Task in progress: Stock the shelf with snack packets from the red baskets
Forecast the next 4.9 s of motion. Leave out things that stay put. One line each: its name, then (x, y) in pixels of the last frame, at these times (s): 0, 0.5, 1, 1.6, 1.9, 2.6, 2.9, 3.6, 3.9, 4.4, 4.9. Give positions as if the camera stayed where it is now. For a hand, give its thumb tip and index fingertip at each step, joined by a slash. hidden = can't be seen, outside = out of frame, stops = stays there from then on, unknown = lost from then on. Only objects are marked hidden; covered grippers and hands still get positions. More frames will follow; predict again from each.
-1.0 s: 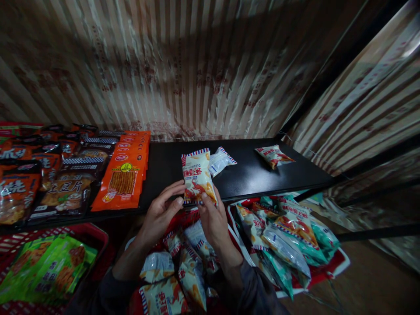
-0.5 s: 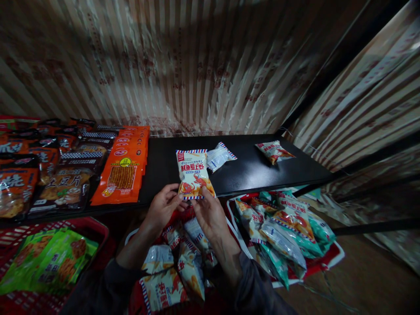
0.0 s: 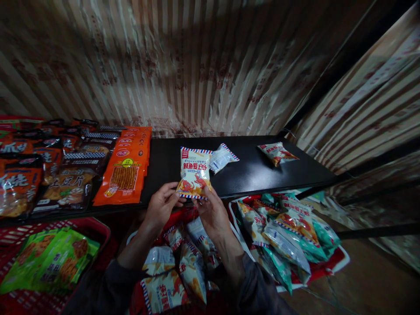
white and orange snack packet with striped edges: (194, 173) (194, 173) (188, 175) (186, 175) (185, 175) (185, 176) (185, 175) (183, 172) (183, 171) (183, 174) (196, 188)
left hand: (184, 191)/(180, 185) (183, 188)/(180, 183) (180, 186)/(179, 185) (179, 184)/(178, 184) (178, 184)/(177, 184) (179, 184)/(176, 184) (178, 183)/(177, 183) (176, 180)/(173, 179) (177, 180)/(171, 177) (175, 182)/(170, 178) (184, 195)/(181, 187)
right hand: (206, 186)/(204, 182) (204, 184)/(201, 181) (198, 186)/(195, 182) (195, 187)/(193, 180) (193, 189)/(193, 180) (193, 188)/(193, 180) (193, 189)/(193, 181) (193, 185)/(190, 181) (193, 184)/(191, 180) (198, 181)/(193, 178) (216, 175)/(210, 176)

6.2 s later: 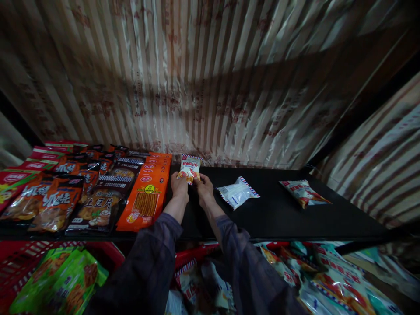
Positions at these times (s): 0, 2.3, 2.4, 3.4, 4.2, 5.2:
white and orange snack packet with striped edges: (190, 169) (181, 165) stops
right hand: (194, 177)/(197, 175) (187, 175)/(187, 168) (187, 175)/(188, 168) (194, 226)/(189, 220) (205, 300)/(191, 293) (216, 269)/(202, 255)

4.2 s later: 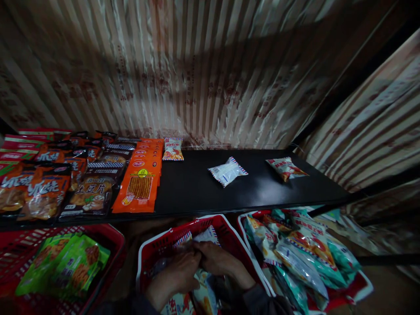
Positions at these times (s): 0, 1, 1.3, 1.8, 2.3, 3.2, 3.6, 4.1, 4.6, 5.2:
white and orange snack packet with striped edges: (205, 293) (205, 293) (208, 260) (209, 242) (212, 234) (193, 226) (195, 221) (196, 214) (194, 211) (192, 210)
right hand: (201, 262)/(189, 258) (210, 236)/(197, 227) (214, 242)/(200, 223) (215, 226)/(202, 218) (221, 211)/(208, 210) (211, 223)/(205, 231) (213, 221)/(208, 228) (211, 220)/(207, 224) (201, 231)/(201, 232) (200, 231)/(202, 235)

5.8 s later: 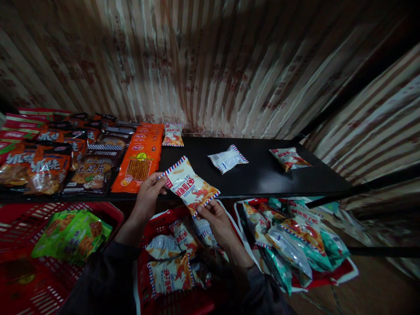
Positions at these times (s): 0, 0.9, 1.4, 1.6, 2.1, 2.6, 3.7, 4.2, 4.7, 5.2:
white and orange snack packet with striped edges: (190, 186) (194, 183) (186, 189) (182, 189) (180, 186) (183, 187) (188, 184) (187, 186) (191, 184) (198, 193)
left hand: (170, 177)/(168, 178) (171, 176)/(167, 170) (169, 172)/(173, 173) (167, 172)/(170, 174) (161, 171)/(165, 171) (165, 172)/(170, 173) (180, 180)/(177, 183) (178, 180)/(173, 186) (191, 188)/(187, 180) (196, 200)/(194, 186)
right hand: (197, 207)/(197, 202) (204, 205)/(205, 203) (207, 209)/(198, 207) (204, 210)/(194, 207) (207, 207)/(206, 198) (198, 205)/(198, 202) (199, 202)/(200, 198) (196, 204)/(197, 201) (195, 204)/(196, 202) (219, 192)/(212, 184)

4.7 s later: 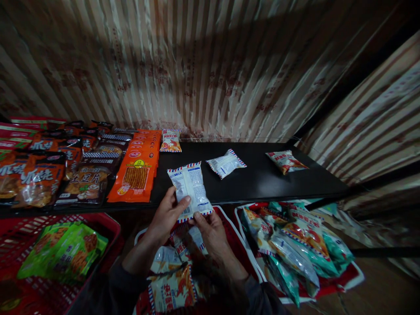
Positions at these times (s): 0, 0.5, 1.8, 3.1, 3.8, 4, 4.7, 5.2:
white and orange snack packet with striped edges: (190, 191) (198, 201) (201, 210) (185, 183) (185, 187) stops
left hand: (190, 195)/(186, 187) (196, 208)/(194, 193) (194, 219)/(196, 204) (186, 196)/(181, 186) (184, 190)/(182, 186) (183, 190)/(182, 186) stops
right hand: (195, 213)/(196, 210) (220, 199)/(212, 190) (223, 194)/(218, 199) (197, 208)/(195, 201) (197, 209)/(195, 203) stops

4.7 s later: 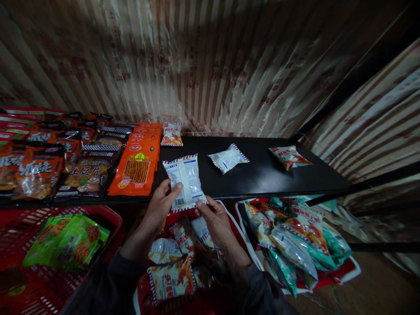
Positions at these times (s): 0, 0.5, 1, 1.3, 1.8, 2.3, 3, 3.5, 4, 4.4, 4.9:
white and orange snack packet with striped edges: (184, 182) (185, 183) (185, 184) (187, 185) (195, 183) (214, 180) (190, 189) (183, 192) (178, 195) (175, 197) (187, 209)
left hand: (184, 183)/(182, 181) (183, 183)/(182, 181) (185, 184)/(182, 182) (187, 185)/(181, 182) (190, 188)/(189, 182) (202, 202)/(204, 190) (176, 178)/(176, 178) (173, 176)/(173, 176) (168, 174)/(167, 176) (168, 177)/(164, 177) (185, 187)/(181, 189)
right hand: (197, 202)/(195, 197) (198, 202)/(197, 199) (201, 206)/(200, 191) (201, 206)/(198, 192) (189, 216)/(206, 189) (217, 199)/(216, 190) (199, 204)/(197, 202) (194, 204)/(193, 201) (189, 210)/(187, 206) (188, 215)/(185, 202) (205, 194)/(199, 198)

